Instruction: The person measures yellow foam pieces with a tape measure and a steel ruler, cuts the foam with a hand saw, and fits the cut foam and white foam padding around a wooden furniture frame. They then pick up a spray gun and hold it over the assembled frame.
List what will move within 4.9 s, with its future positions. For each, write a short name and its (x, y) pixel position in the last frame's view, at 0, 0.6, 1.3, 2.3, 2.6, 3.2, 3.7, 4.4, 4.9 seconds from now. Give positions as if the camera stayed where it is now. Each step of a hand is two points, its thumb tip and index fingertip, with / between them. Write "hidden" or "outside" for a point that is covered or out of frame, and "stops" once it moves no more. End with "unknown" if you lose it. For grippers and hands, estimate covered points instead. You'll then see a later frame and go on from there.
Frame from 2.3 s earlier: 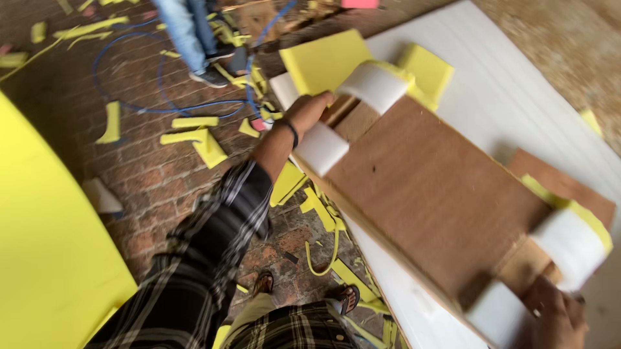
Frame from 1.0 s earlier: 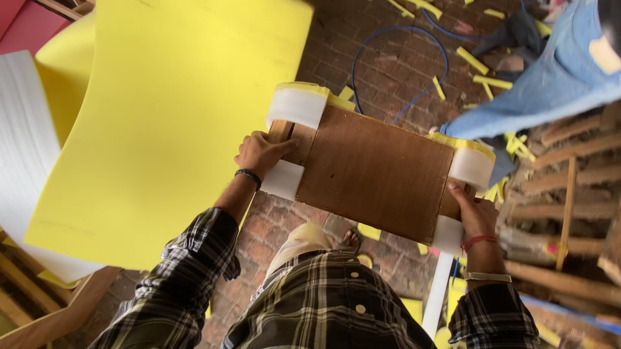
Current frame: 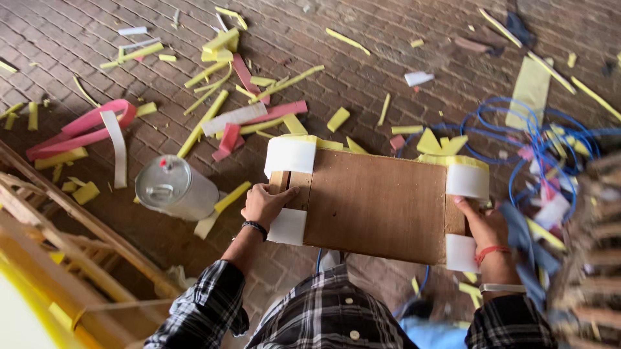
wooden frame with white and yellow foam-padded corners: (376, 204) (416, 51) outside outside outside outside outside outside outside
left hand: (298, 191)/(271, 191) (359, 31)/(335, 39) outside outside outside outside outside outside outside
right hand: (460, 199)/(471, 199) (479, 52)/(488, 68) outside outside outside outside outside outside outside

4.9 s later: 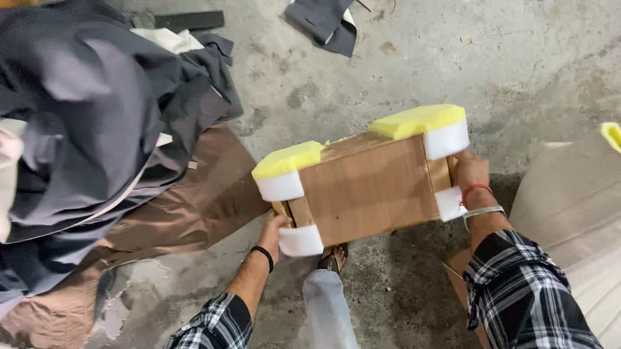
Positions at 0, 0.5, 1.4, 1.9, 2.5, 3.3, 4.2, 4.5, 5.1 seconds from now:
left hand: (291, 217)/(290, 212) (264, 311)/(270, 293) outside outside outside outside outside outside outside
right hand: (453, 149)/(453, 144) (318, 221)/(328, 209) outside outside outside outside outside outside outside

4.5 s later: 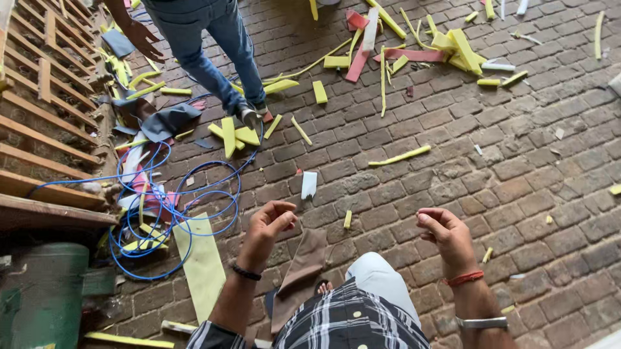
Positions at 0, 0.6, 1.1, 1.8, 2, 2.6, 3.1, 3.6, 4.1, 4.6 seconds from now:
left hand: (288, 215)/(293, 210) (249, 19)/(254, 19) outside outside outside outside outside outside outside outside
right hand: (424, 219)/(422, 214) outside/(348, 1) outside outside outside outside outside outside outside outside

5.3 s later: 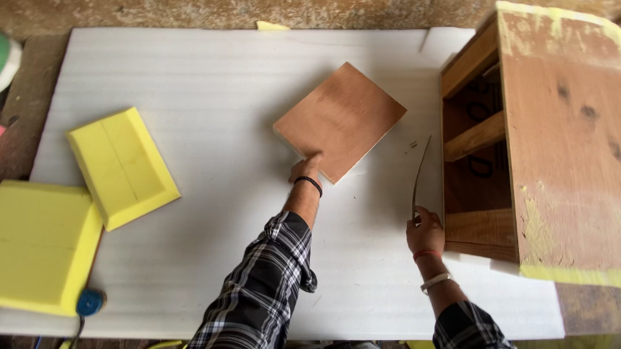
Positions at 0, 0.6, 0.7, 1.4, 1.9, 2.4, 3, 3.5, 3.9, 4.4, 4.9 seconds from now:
small plywood panel with white foam backing: (340, 121) (177, 143) (144, 168) (74, 167) (54, 194) (58, 181) stops
long flat steel blade: (419, 176) (324, 191) (282, 296) (172, 157) (150, 191) stops
rounded plywood frame with foam residue: (548, 145) (548, 145) (548, 145) (548, 145) (548, 145) (548, 145) (509, 142) (395, 181) (370, 213) (358, 213) (333, 233)
left hand: (324, 146)/(312, 155) (157, 195)/(163, 188) (130, 221)/(140, 212) (64, 210)/(77, 206) (156, 205)/(117, 197) (343, 259)/(341, 230) (485, 236)/(469, 205) (331, 267)/(330, 243) outside/(384, 337) (253, 221)/(256, 213) (228, 301)/(233, 291)
right hand: (412, 219)/(416, 207) (351, 234)/(346, 228) (314, 266)/(303, 267) (216, 205)/(220, 195) (396, 266)/(402, 256) outside (590, 257)/(609, 254) (442, 321)/(475, 317) (509, 238)/(519, 219) (561, 261)/(560, 258) (449, 240)/(489, 199)

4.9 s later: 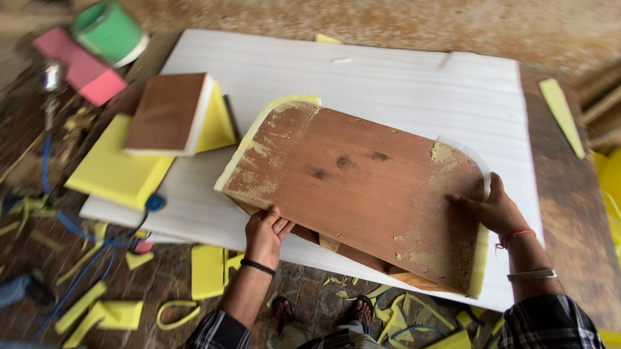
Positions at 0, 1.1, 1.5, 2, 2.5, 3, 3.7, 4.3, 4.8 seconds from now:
rounded plywood frame with foam residue: (359, 189) (331, 198) stops
metal spray gun: (51, 89) (51, 89) (51, 89) (51, 89) (64, 94) (74, 99) (181, 118) (289, 140) (302, 107)
blue air hose: (47, 170) (47, 170) (47, 170) (47, 170) (47, 170) outside (141, 241) (251, 309) (262, 275)
left hand: (275, 208)/(278, 206) (194, 192)/(200, 192) (165, 195)/(172, 197) (97, 186)/(106, 186) (75, 128)/(61, 127) (67, 128)/(68, 129) (117, 253)/(131, 239) (170, 288)/(171, 284) (181, 265)/(181, 264)
right hand: (454, 198)/(493, 175) (296, 108)/(299, 108) (266, 91)/(276, 96) (121, 118)/(141, 124) (90, 140)/(102, 150) (107, 170)/(115, 175) (154, 152)/(170, 134) (268, 175)/(276, 171) (281, 137)/(289, 134)

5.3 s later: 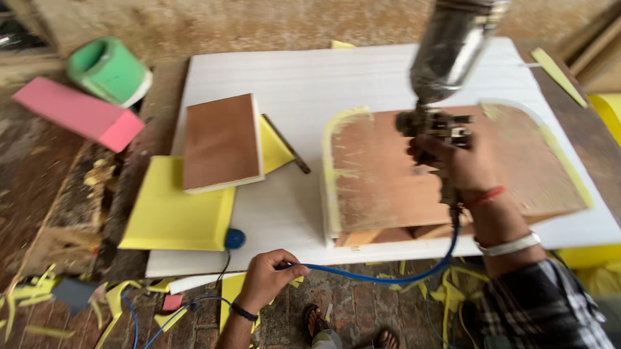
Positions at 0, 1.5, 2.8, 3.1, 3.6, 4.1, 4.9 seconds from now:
metal spray gun: (437, 105) (586, 87) outside outside outside outside outside
blue air hose: (388, 281) (529, 247) (591, 338) outside (559, 315) outside outside
left hand: (306, 269)/(300, 268) (427, 240)/(415, 236) (474, 279)/(462, 266) (487, 307)/(474, 290) (446, 282)/(434, 275) (460, 306)/(447, 290) (473, 304)/(458, 287)
right hand: (422, 138)/(416, 128) (556, 114)/(553, 112) outside outside outside outside outside

